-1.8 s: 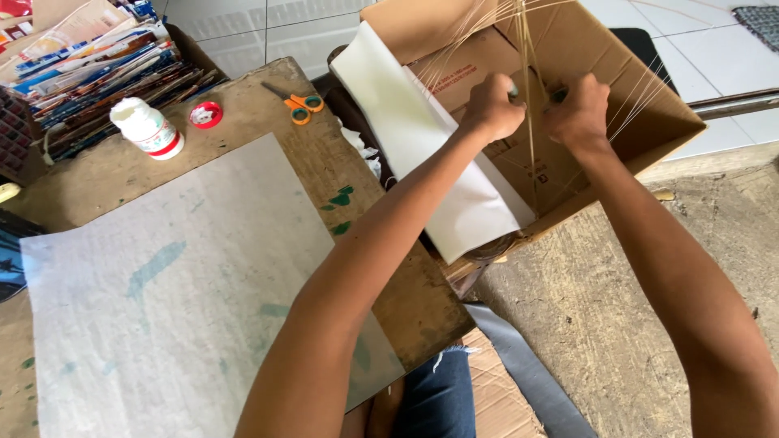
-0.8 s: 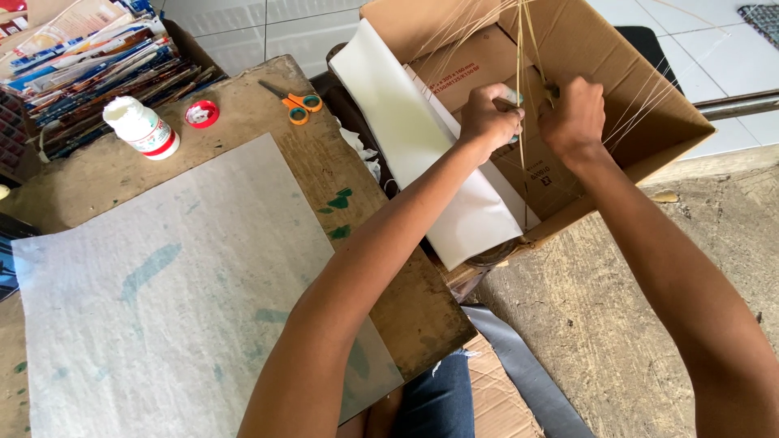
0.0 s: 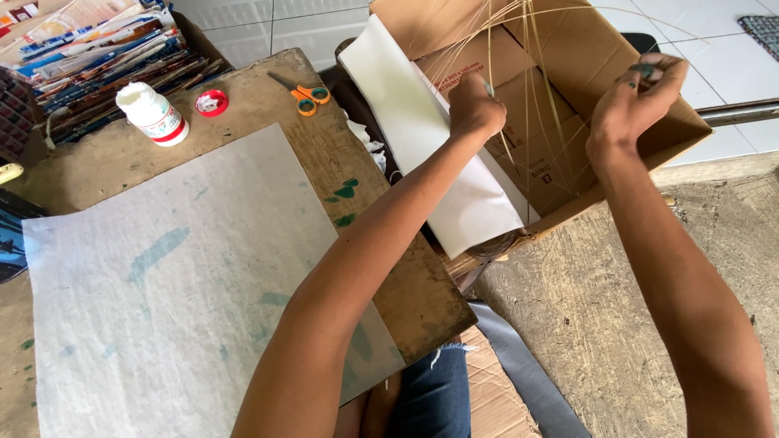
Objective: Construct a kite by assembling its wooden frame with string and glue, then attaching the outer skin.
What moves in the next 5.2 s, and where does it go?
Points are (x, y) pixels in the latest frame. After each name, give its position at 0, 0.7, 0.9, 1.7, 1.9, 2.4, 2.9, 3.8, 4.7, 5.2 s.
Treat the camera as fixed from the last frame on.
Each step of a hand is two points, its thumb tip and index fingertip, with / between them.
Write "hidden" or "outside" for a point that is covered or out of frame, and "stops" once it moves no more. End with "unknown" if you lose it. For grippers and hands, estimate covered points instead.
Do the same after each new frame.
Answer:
bamboo and string kite frame: (545, 85) (544, 77) (543, 70) (552, 69) (553, 71) outside outside (579, 13) (332, 44) (146, 210)
bunch of bamboo kite frames: (493, 85) (489, 84) (487, 82) (484, 77) (482, 68) (492, 73) (524, 70) stops
left hand: (490, 110)/(485, 99) (492, 113)/(485, 92) (491, 112)/(484, 100) (487, 110)/(483, 92) (489, 108)/(482, 83) (481, 106)/(486, 84) (568, 27)/(567, 0) outside outside (101, 171)/(119, 160)
right hand: (635, 82)/(642, 64) (527, 120)/(520, 113) (515, 124)/(518, 115) (520, 111)/(527, 79) (552, 82)/(549, 52) outside outside (588, 33)/(577, 13) (393, 110)/(384, 88) (193, 243)/(173, 218)

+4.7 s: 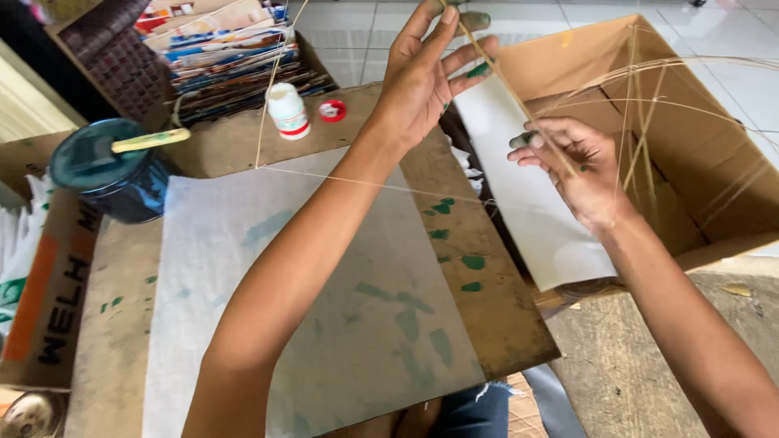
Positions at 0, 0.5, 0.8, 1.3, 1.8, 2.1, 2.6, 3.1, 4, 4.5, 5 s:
bamboo and string kite frame: (505, 85) (307, 189) (262, 204) (266, 197) (269, 214) (282, 222) (286, 206) (306, 210) (302, 213) (302, 250) (298, 258)
white glue jar with red label: (287, 112) (287, 112) (287, 112) (287, 112) (287, 112) (287, 112) (290, 110) (294, 109) (319, 143) (338, 189) (333, 202)
left hand: (457, 18)/(456, 14) (287, 151)/(299, 145) (245, 175)/(256, 170) (225, 123)/(231, 113) (234, 134)/(236, 125) (238, 140)/(239, 132) (242, 130)/(241, 122) (272, 129)/(267, 117) (290, 128)/(264, 108) (276, 166)/(273, 155) (269, 174)/(264, 166)
right hand: (533, 147)/(529, 127) (337, 224)/(322, 200) (291, 254)/(277, 233) (291, 264)/(280, 244) (289, 269)/(278, 251) (300, 210)/(295, 196) (279, 130)/(302, 96) (291, 130)/(307, 96) (304, 162)/(326, 112) (330, 215)/(342, 161) (323, 227)/(330, 169)

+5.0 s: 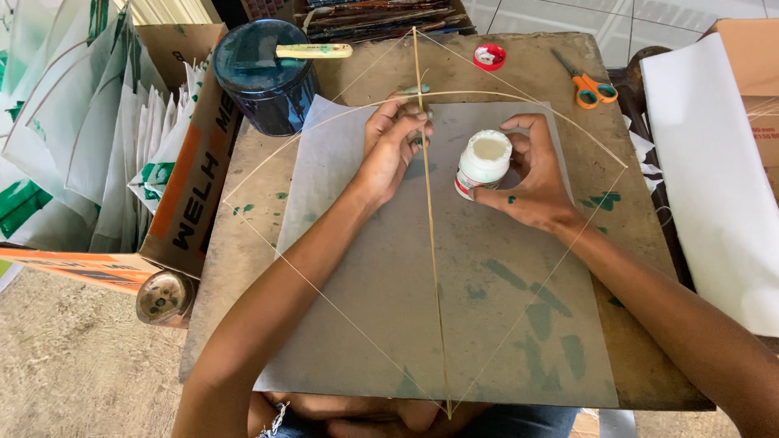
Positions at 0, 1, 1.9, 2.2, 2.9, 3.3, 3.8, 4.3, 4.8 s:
left hand: (425, 117)/(421, 106) (415, 118)/(416, 100) (406, 119)/(406, 102) (404, 119)/(401, 103) (403, 119)/(402, 103) (400, 117)/(398, 100) (399, 116)/(399, 98) (399, 116)/(404, 93) (405, 121)/(411, 100)
right hand: (471, 190)/(501, 127) (466, 185)/(506, 116) (462, 191)/(496, 124) (463, 191)/(500, 122) (464, 191)/(502, 121) (467, 191)/(504, 113) (490, 210)/(499, 119) (596, 149)/(618, 126) (466, 201)/(476, 157)

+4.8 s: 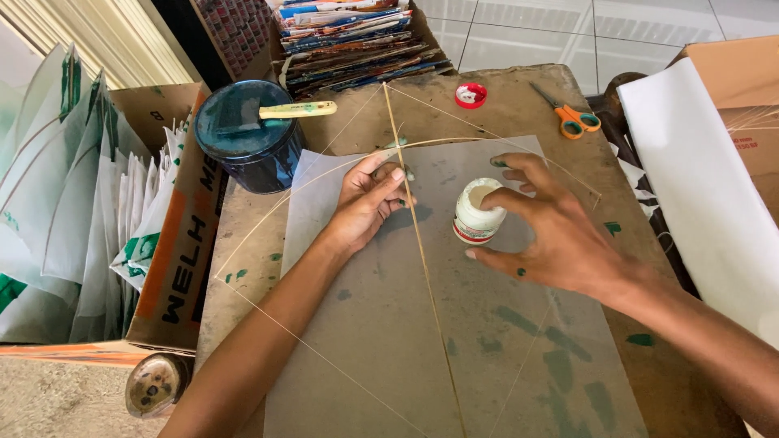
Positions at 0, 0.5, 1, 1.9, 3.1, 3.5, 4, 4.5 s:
bamboo and string kite frame: (422, 257) (424, 256) (424, 256) (422, 258) (423, 243) (420, 240) stops
left hand: (401, 173)/(404, 150) (400, 171)/(405, 159) (396, 170)/(402, 163) (395, 166)/(401, 167) (401, 172)/(405, 162) (399, 172)/(400, 146) stops
right hand: (474, 256)/(480, 211) (462, 236)/(471, 210) (462, 236)/(474, 218) (465, 238)/(473, 200) (416, 111)/(396, 94) (418, 113)/(396, 98) (416, 110)/(390, 91) (414, 105)/(385, 84)

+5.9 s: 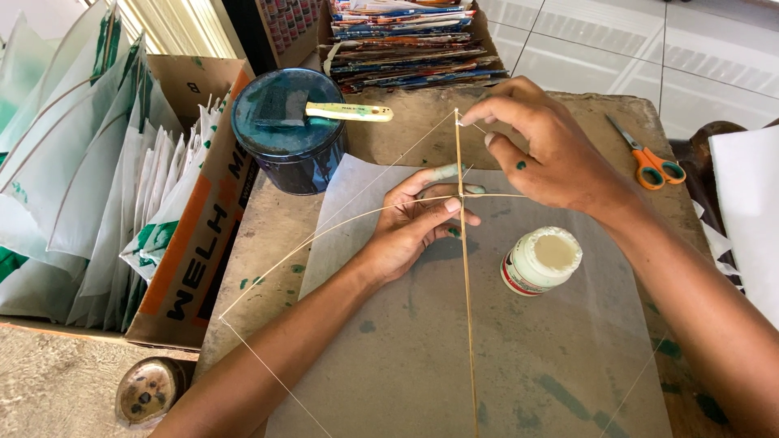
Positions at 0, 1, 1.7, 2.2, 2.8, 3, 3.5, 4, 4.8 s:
left hand: (457, 204)/(460, 172) (457, 202)/(460, 175) (453, 202)/(456, 182) (455, 203)/(455, 192) (455, 203)/(459, 185) (455, 204)/(460, 180) (453, 203)/(459, 176) (451, 203)/(460, 193) (449, 198)/(452, 196)
right hand: (500, 140)/(463, 125) (500, 155)/(456, 167) (502, 182)/(465, 189) (512, 153)/(470, 118) (510, 132)/(458, 106) (512, 138)/(456, 114) (515, 188)/(456, 156) (520, 204)/(459, 186) (480, 198)/(454, 160)

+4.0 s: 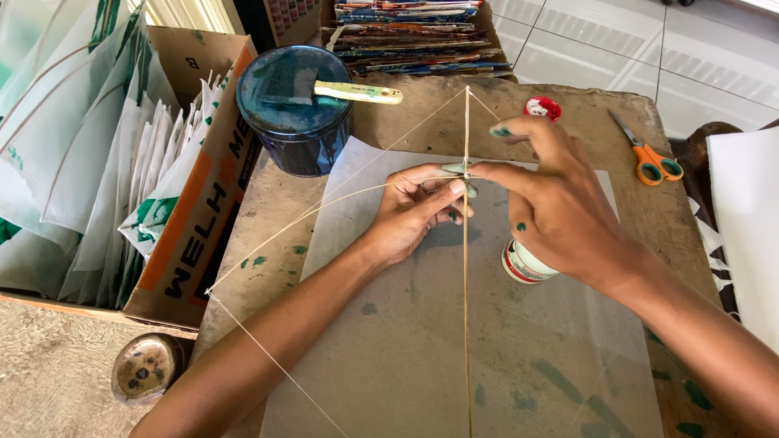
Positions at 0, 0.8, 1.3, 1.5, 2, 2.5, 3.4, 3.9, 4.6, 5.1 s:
left hand: (460, 188)/(468, 179) (458, 183)/(460, 181) (453, 176)/(450, 167) (452, 177)/(453, 168) (452, 175)/(451, 171) (468, 198)/(447, 169) (466, 197)/(444, 166) (464, 198)/(444, 165) (462, 195)/(432, 181) (463, 195)/(442, 164)
right hand: (530, 190)/(471, 170) (490, 183)/(467, 143) (498, 176)/(470, 141) (497, 180)/(469, 136) (494, 126)/(479, 82) (497, 124)/(471, 83) (517, 169)/(471, 142) (513, 186)/(469, 165) (519, 128)/(462, 88) (511, 165)/(458, 139)

